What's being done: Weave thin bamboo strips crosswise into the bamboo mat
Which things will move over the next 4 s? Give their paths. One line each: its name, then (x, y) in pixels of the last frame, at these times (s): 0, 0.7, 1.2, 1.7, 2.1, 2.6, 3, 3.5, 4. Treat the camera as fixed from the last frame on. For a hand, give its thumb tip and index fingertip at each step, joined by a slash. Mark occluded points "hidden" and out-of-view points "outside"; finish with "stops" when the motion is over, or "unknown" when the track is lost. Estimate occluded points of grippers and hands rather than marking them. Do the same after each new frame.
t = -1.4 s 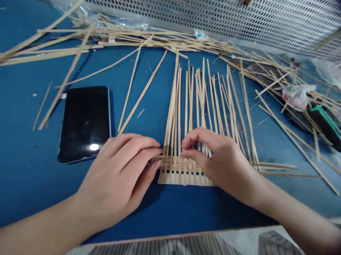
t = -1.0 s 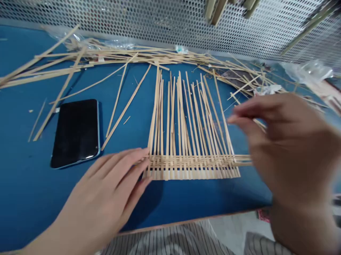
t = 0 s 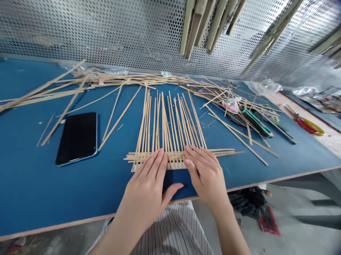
partly woven bamboo mat: (170, 138) (169, 142) (170, 139) (172, 133) (171, 131) (171, 133) stops
left hand: (181, 184)/(169, 155) (180, 187)/(166, 157) (180, 187)/(171, 158) (183, 169)/(181, 150) (187, 159)/(184, 145) (188, 159)/(187, 149) (192, 162)/(188, 150) (197, 191)/(202, 184) (207, 163)/(200, 145)
right hand: (187, 161)/(183, 152) (176, 171)/(177, 157) (217, 165)/(208, 169) unknown

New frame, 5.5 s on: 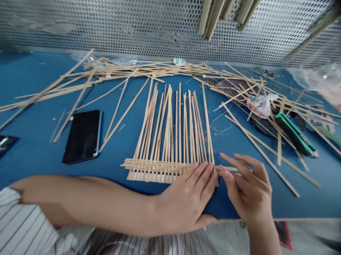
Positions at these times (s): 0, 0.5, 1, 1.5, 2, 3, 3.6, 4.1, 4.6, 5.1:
partly woven bamboo mat: (174, 143) (171, 147) (167, 145) (168, 145) (167, 144) (164, 141) (172, 138) stops
left hand: (222, 220)/(219, 175) (149, 186)/(153, 161) (150, 183)/(150, 165) (151, 180)/(148, 164) (149, 186)/(147, 163) (140, 184)/(149, 166) (150, 203)/(163, 171) (142, 209)/(160, 174) (150, 215)/(167, 173) (148, 208)/(165, 175)
right hand: (224, 172)/(219, 169) (216, 176)/(218, 165) (157, 176)/(158, 166) (154, 177)/(164, 167) (160, 177)/(166, 167) (180, 193)/(172, 172) (244, 217)/(211, 189) (185, 193)/(183, 168) (171, 194)/(175, 164) (209, 182)/(200, 168)

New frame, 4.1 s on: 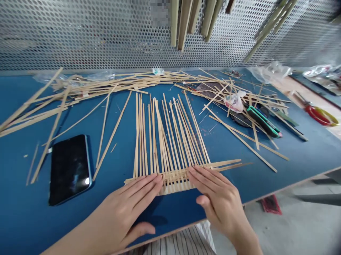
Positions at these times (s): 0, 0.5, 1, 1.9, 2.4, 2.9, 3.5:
partly woven bamboo mat: (168, 150) (169, 150) (169, 151) (171, 153) (167, 159) (168, 156) (167, 155)
left hand: (154, 228)/(164, 187) (163, 230)/(171, 184) (160, 224)/(169, 186) (153, 209)/(161, 184) (141, 209)/(147, 183) (165, 195)/(160, 178) (166, 200)/(164, 177)
right hand: (192, 198)/(185, 175) (180, 204)/(177, 173) (210, 181)/(199, 170) (227, 177)/(219, 167) (201, 193)/(196, 175) (166, 199)/(164, 167) (170, 195)/(167, 169)

